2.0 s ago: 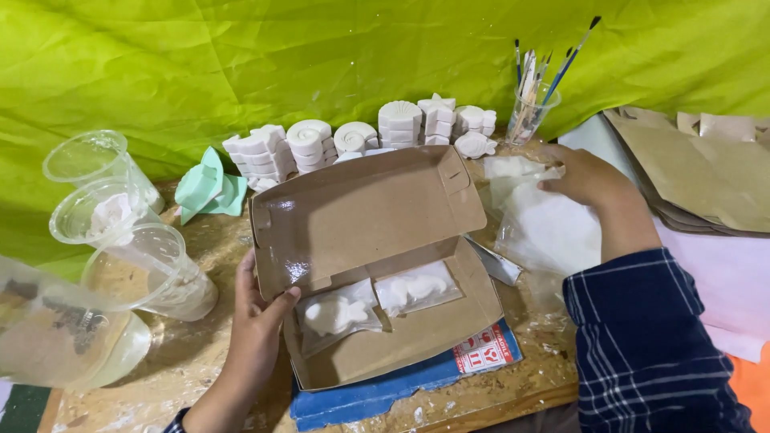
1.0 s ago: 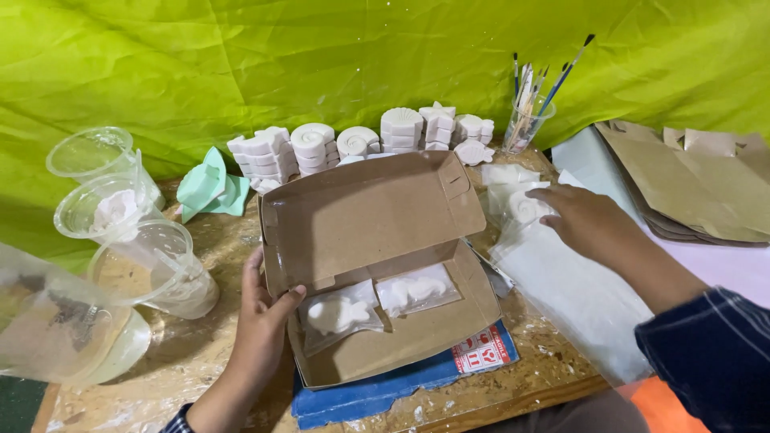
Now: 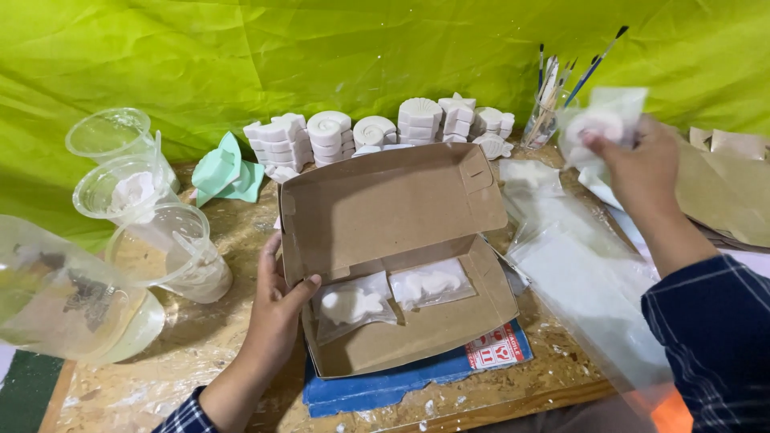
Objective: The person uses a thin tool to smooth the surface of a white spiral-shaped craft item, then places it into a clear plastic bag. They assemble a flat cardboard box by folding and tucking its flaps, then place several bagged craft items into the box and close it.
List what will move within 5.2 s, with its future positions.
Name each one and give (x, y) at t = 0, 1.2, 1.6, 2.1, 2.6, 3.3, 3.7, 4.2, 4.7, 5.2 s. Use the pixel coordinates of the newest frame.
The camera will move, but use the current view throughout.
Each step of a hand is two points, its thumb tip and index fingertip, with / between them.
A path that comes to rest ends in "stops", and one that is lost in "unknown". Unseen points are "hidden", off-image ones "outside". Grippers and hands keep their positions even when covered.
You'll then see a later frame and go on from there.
bagged white spiral shell: (598, 129) (448, 314) stops
bagged white starfish: (529, 177) (529, 177) (516, 171) (525, 166) (458, 214) (352, 337) (364, 337) stops
blue paintbrush: (577, 87) (577, 87) (577, 87) (577, 87) (577, 87) (577, 87) (577, 87) (577, 89) (617, 37) (537, 134)
right hand: (580, 138)/(603, 143) (538, 135)/(532, 124) (518, 184)/(511, 157) (519, 185)/(526, 154) (466, 242)/(454, 196) (354, 356)/(340, 313) (448, 205)/(432, 191) (579, 73)/(588, 64) outside/(646, 8) (434, 276)/(421, 266)

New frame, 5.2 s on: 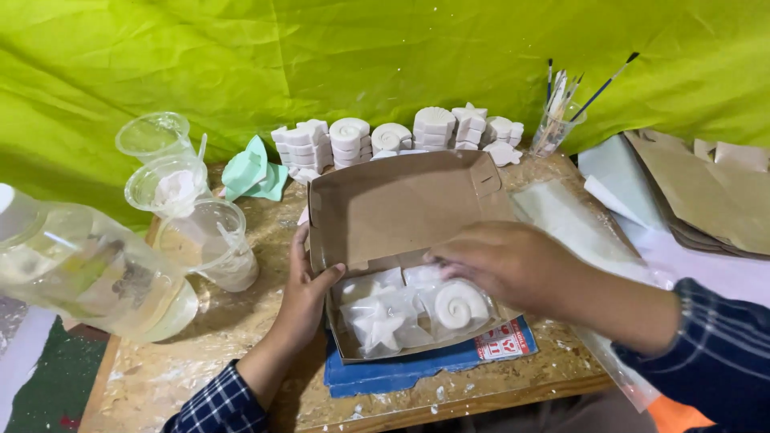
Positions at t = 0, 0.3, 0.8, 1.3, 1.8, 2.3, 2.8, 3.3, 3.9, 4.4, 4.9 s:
brown cardboard box: (413, 255) (416, 251) (413, 257) (410, 257) (412, 256) (412, 257) (407, 258) (413, 257) (424, 269) (435, 296) (431, 298)
blue paintbrush: (543, 143) (498, 194) (425, 279) (425, 279) (425, 279) (425, 279) (425, 279) (425, 279) (425, 279) hidden hidden
small paint tube: hidden hidden hidden hidden hidden (566, 117) (494, 269) (448, 333) (448, 333) hidden hidden
left hand: (334, 268)/(305, 224) (336, 269)/(308, 224) (341, 270)/(311, 220) (343, 266)/(310, 219) (342, 266)/(311, 223) (342, 266)/(310, 223) (343, 267)/(311, 222) (332, 257)/(308, 215) (317, 288)/(297, 219) (326, 340)/(361, 316) (367, 354)/(375, 325)
right hand: (448, 266)/(436, 257) (392, 295)/(386, 286) (454, 229)/(442, 213) (583, 97)/(572, 118) (539, 106)/(571, 120) (551, 122)/(595, 127) (501, 275)/(503, 268) (499, 213)/(504, 181) (522, 250)/(525, 178) (522, 295)/(525, 232) (516, 328)/(510, 284)

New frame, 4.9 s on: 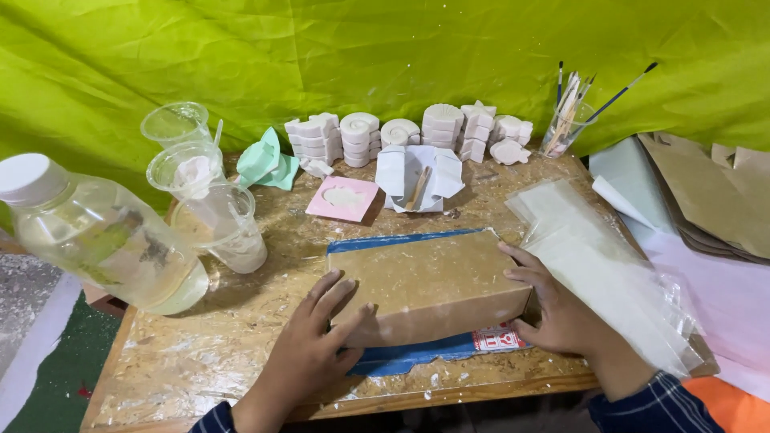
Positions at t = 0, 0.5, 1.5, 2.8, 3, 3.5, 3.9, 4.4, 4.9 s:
brown cardboard box: (428, 289) (424, 289) (424, 302) (215, 386) (221, 385) (204, 380) stops
mint green silicone molds: (265, 162) (265, 162) (265, 162) (265, 162) (265, 162) (265, 162) (258, 160) (256, 194) (291, 234)
plaster-smeared plastic cup with stirrer: (225, 229) (225, 229) (225, 229) (225, 229) (225, 229) (225, 229) (225, 229) (225, 229) (237, 249)
plastic cup of white powder with spoon: (190, 176) (190, 176) (190, 176) (202, 186) (200, 184) stops
left hand: (361, 336)/(368, 308) (372, 346)/(380, 317) (331, 360)/(304, 314) (98, 425)/(93, 399) (116, 429)/(101, 399) (142, 314)/(39, 267) (155, 310)/(87, 264) (157, 309)/(90, 259) (154, 310)/(83, 260)
right hand: (510, 321)/(504, 276) (505, 326)/(494, 300) (515, 314)/(516, 266) (221, 171)/(224, 161) (220, 170)/(221, 177) (224, 169)/(232, 175) (250, 162)/(261, 144) (250, 195)/(256, 181) (282, 230)/(257, 197)

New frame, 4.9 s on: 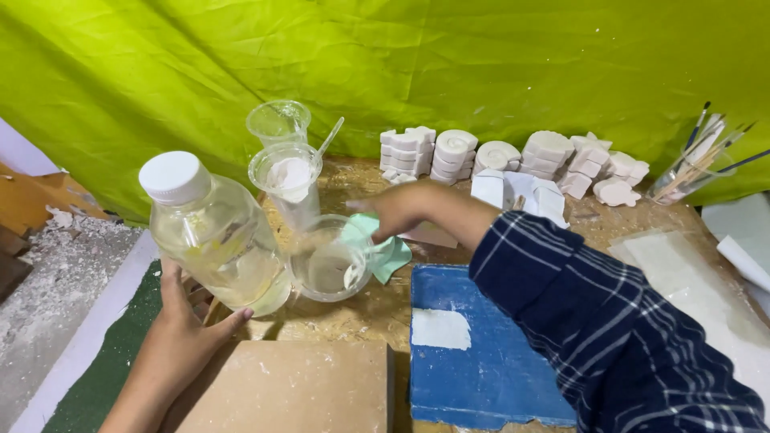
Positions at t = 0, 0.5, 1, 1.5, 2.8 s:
plaster-smeared plastic cup with stirrer: (333, 259) (396, 316) (381, 242) (353, 134) (343, 128)
plastic cup of white powder with spoon: (290, 183) (290, 183) (290, 183) (290, 183) (308, 173)
left hand: (247, 310)/(186, 247) (257, 314)/(206, 272) (254, 313)/(205, 273) (254, 313)/(206, 266) (255, 314)/(210, 268)
right hand: (373, 242)/(347, 202) (405, 327)/(348, 276) (406, 201)/(387, 203) (372, 116)/(371, 113) (337, 172)/(332, 172)

